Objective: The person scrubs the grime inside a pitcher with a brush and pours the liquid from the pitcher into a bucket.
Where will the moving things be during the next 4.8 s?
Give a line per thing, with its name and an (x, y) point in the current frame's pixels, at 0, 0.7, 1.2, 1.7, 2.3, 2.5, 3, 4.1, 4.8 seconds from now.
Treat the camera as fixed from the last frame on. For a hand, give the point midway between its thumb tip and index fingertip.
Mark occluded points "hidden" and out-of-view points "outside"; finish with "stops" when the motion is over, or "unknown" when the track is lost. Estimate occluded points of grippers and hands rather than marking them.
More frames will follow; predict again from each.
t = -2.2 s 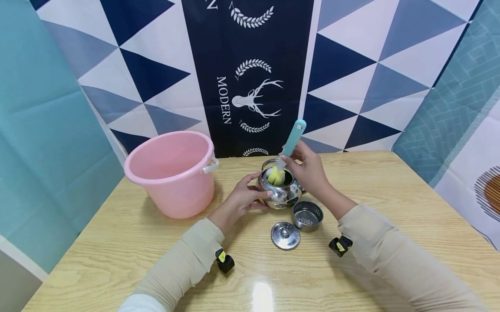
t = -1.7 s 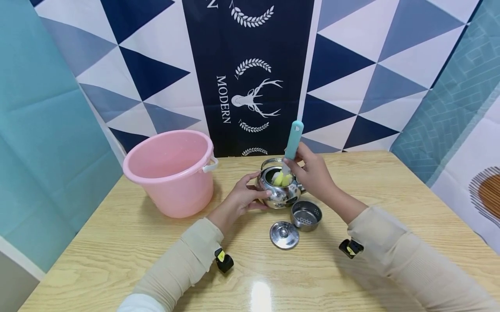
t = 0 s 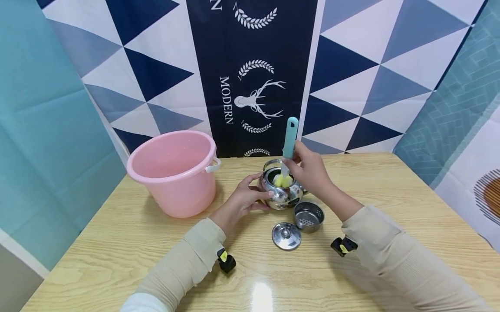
sponge brush with teal handle: (287, 156) (298, 151) (299, 152) (296, 153) (295, 153) (296, 153) (297, 154) (296, 156) (288, 155)
right hand: (293, 155) (306, 146) (307, 148) (302, 150) (302, 150) (303, 150) (303, 152) (301, 153) (293, 152)

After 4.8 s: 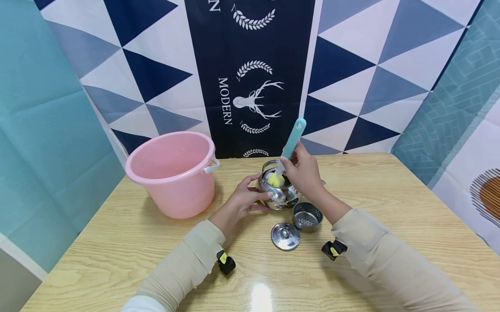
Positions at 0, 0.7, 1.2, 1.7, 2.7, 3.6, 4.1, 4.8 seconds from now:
sponge brush with teal handle: (287, 155) (291, 155) (290, 156) (288, 153) (291, 154) (295, 151) (301, 149) (307, 145)
right hand: (291, 152) (297, 150) (295, 152) (294, 151) (298, 150) (302, 148) (309, 144) (316, 139)

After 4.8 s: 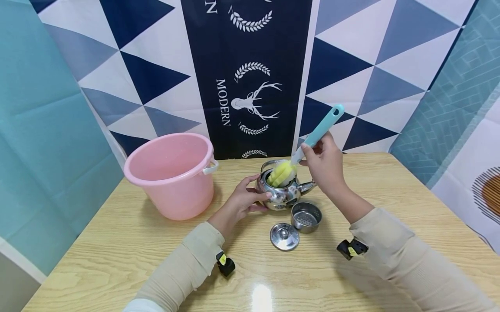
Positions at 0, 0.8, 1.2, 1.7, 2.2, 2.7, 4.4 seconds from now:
sponge brush with teal handle: (305, 146) (312, 137) (313, 136) (315, 145) (328, 151) (342, 158) hidden
right hand: (313, 140) (320, 128) (321, 128) (321, 137) (338, 142) (359, 149) unknown

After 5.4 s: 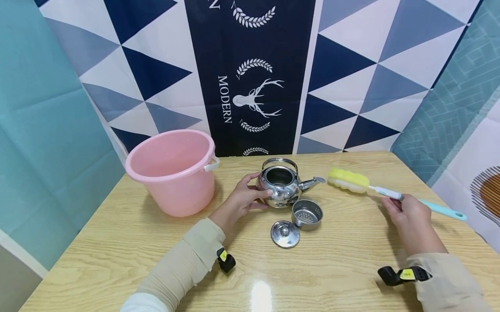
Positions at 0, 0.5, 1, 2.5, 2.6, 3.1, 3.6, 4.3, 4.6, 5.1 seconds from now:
stainless steel teapot pitcher: (280, 186) (280, 187) (280, 187) (280, 186) (280, 186) (280, 178) (280, 172) (270, 154) (261, 143) (241, 127)
left hand: (275, 183) (275, 182) (275, 183) (278, 177) (278, 176) (279, 169) (278, 163) (267, 144) (258, 133) (233, 117)

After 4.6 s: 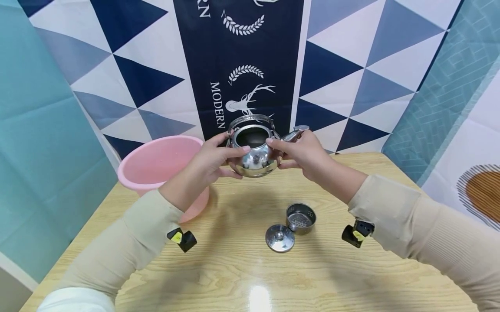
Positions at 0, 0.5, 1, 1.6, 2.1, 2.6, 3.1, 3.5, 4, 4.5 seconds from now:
stainless steel teapot pitcher: (254, 149) (233, 134) (212, 116) (199, 112) (190, 112) (184, 110) (181, 110) stops
left hand: (251, 139) (225, 124) (202, 108) (189, 109) (181, 111) (176, 111) (171, 113) stops
right hand: (283, 142) (263, 125) (244, 109) (228, 112) (221, 113) (213, 111) (209, 111) stops

